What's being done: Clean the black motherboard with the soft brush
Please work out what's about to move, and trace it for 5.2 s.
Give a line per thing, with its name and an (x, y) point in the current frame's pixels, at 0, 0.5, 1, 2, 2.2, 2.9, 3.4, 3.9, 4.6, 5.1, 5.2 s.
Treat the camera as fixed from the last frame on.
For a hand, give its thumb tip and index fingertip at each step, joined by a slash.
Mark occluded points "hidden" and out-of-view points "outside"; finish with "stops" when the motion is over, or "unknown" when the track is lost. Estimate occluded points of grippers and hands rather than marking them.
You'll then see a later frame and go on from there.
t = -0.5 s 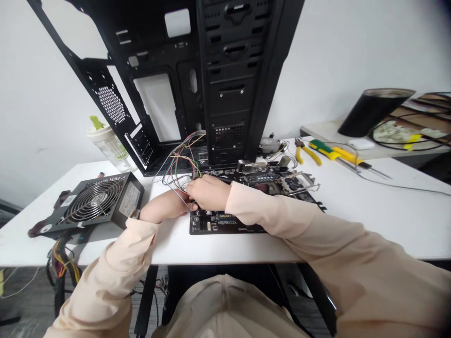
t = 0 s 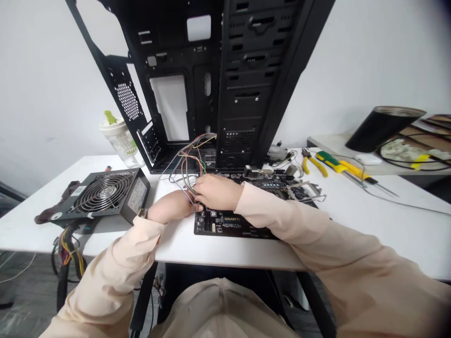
bundle of coloured case wires: (189, 166) (191, 165) (194, 164) (197, 161) (195, 162) (195, 162) (196, 162) (194, 160) (193, 156) (196, 148) (193, 148)
right hand: (195, 197)/(199, 197) (191, 196)/(198, 199) (192, 191)/(201, 200) (193, 177)/(198, 190) (190, 181)/(198, 192) (192, 213)/(200, 210) (191, 208)/(198, 209) (187, 198)/(182, 191) (246, 188)/(239, 182) (250, 195)/(240, 183) (250, 194)/(241, 184)

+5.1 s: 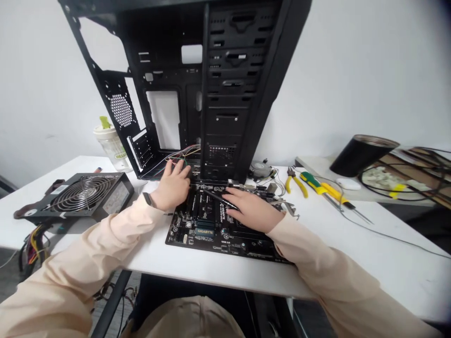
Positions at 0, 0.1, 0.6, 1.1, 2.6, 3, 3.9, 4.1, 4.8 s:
black motherboard: (233, 220) (231, 218) (232, 218) (231, 217) (220, 218) stops
soft brush with black handle: (225, 201) (226, 201) (227, 202) (226, 152) (173, 186) (175, 189) (188, 173) (188, 172) (193, 171)
bundle of coloured case wires: (177, 160) (175, 159) (172, 164) stops
left hand: (191, 188)/(193, 177) (184, 186)/(185, 176) (178, 195)/(180, 191) (226, 282)/(229, 252) (216, 266)/(223, 257) stops
right hand: (228, 209)/(221, 197) (228, 208)/(221, 198) (226, 203)/(230, 203) (215, 165)/(219, 162) (170, 201)/(172, 200) (176, 199)/(177, 197) (188, 179)/(184, 177) (188, 181)/(185, 179) (191, 181)/(188, 179)

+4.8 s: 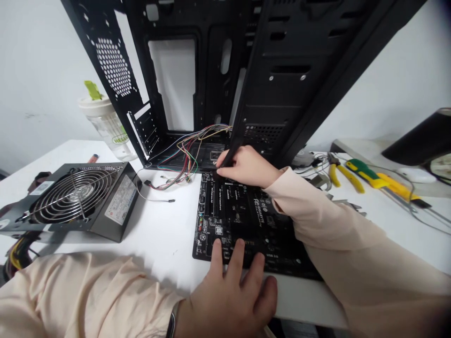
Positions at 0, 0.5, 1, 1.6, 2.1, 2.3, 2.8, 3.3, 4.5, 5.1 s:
soft brush with black handle: (227, 161) (224, 170) (236, 155) (229, 166) (233, 154) (228, 166) (232, 156) (237, 158) (226, 182) (232, 161)
right hand: (216, 172)/(212, 170) (213, 175)/(207, 173) (224, 169)/(215, 171) (227, 173)/(219, 178) (222, 166)/(216, 168) (224, 173)/(222, 178) (221, 168)/(217, 172) (229, 173)/(225, 177) (224, 183)/(221, 190) (228, 173)/(220, 177)

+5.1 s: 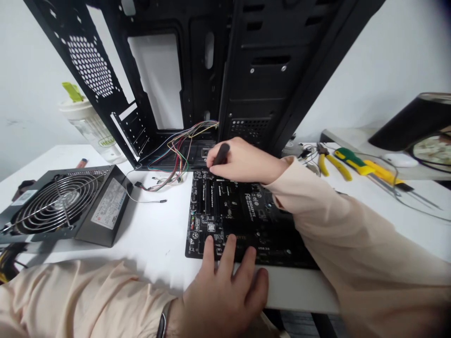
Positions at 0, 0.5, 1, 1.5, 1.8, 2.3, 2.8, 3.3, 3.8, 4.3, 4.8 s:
soft brush with black handle: (220, 158) (220, 185) (209, 172) (204, 170) (201, 176) (195, 194) (201, 194) (201, 190) (202, 186) (200, 184) (203, 174)
right hand: (216, 170)/(209, 175) (215, 201)/(211, 204) (205, 180)/(201, 185) (201, 179)/(200, 179) (197, 190)/(200, 189) (193, 210)/(199, 204) (192, 204)/(196, 200) (194, 203)/(198, 200) (193, 198)/(198, 195) (193, 195)/(199, 194) (196, 183)/(205, 182)

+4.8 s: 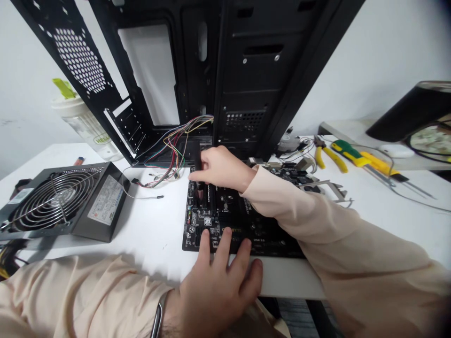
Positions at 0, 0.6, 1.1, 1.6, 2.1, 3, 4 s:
soft brush with black handle: (199, 169) (203, 157) (204, 152) (194, 177) (196, 191) (213, 146) (280, 197)
left hand: (254, 275)/(259, 261) (255, 276)/(259, 262) (255, 273)/(259, 262) (254, 272)/(259, 262) (254, 274)/(259, 262) (252, 281)/(258, 261) (258, 282)/(264, 273)
right hand: (191, 178)/(201, 177) (197, 162)/(198, 160) (188, 161)/(195, 162) (186, 197)/(190, 194) (193, 205)/(193, 202) (184, 172)/(185, 168) (264, 203)/(253, 201)

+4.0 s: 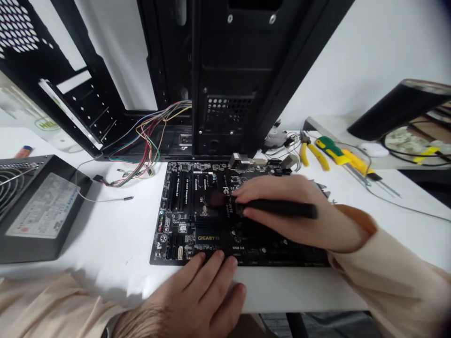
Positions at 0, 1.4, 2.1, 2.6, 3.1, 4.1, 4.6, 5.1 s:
soft brush with black handle: (262, 205) (233, 204) (246, 193) (235, 203) (245, 186) (247, 188) (246, 196) (253, 198)
left hand: (233, 299)/(240, 286) (231, 310)/(239, 289) (231, 311)/(240, 288) (230, 308)/(239, 286) stops
right hand: (243, 211)/(232, 209) (229, 209)/(217, 204) (237, 199)/(227, 195) (234, 207)/(224, 204) (238, 193)/(228, 189) (240, 194)/(229, 194) (241, 198)/(236, 199) (243, 199)/(238, 197)

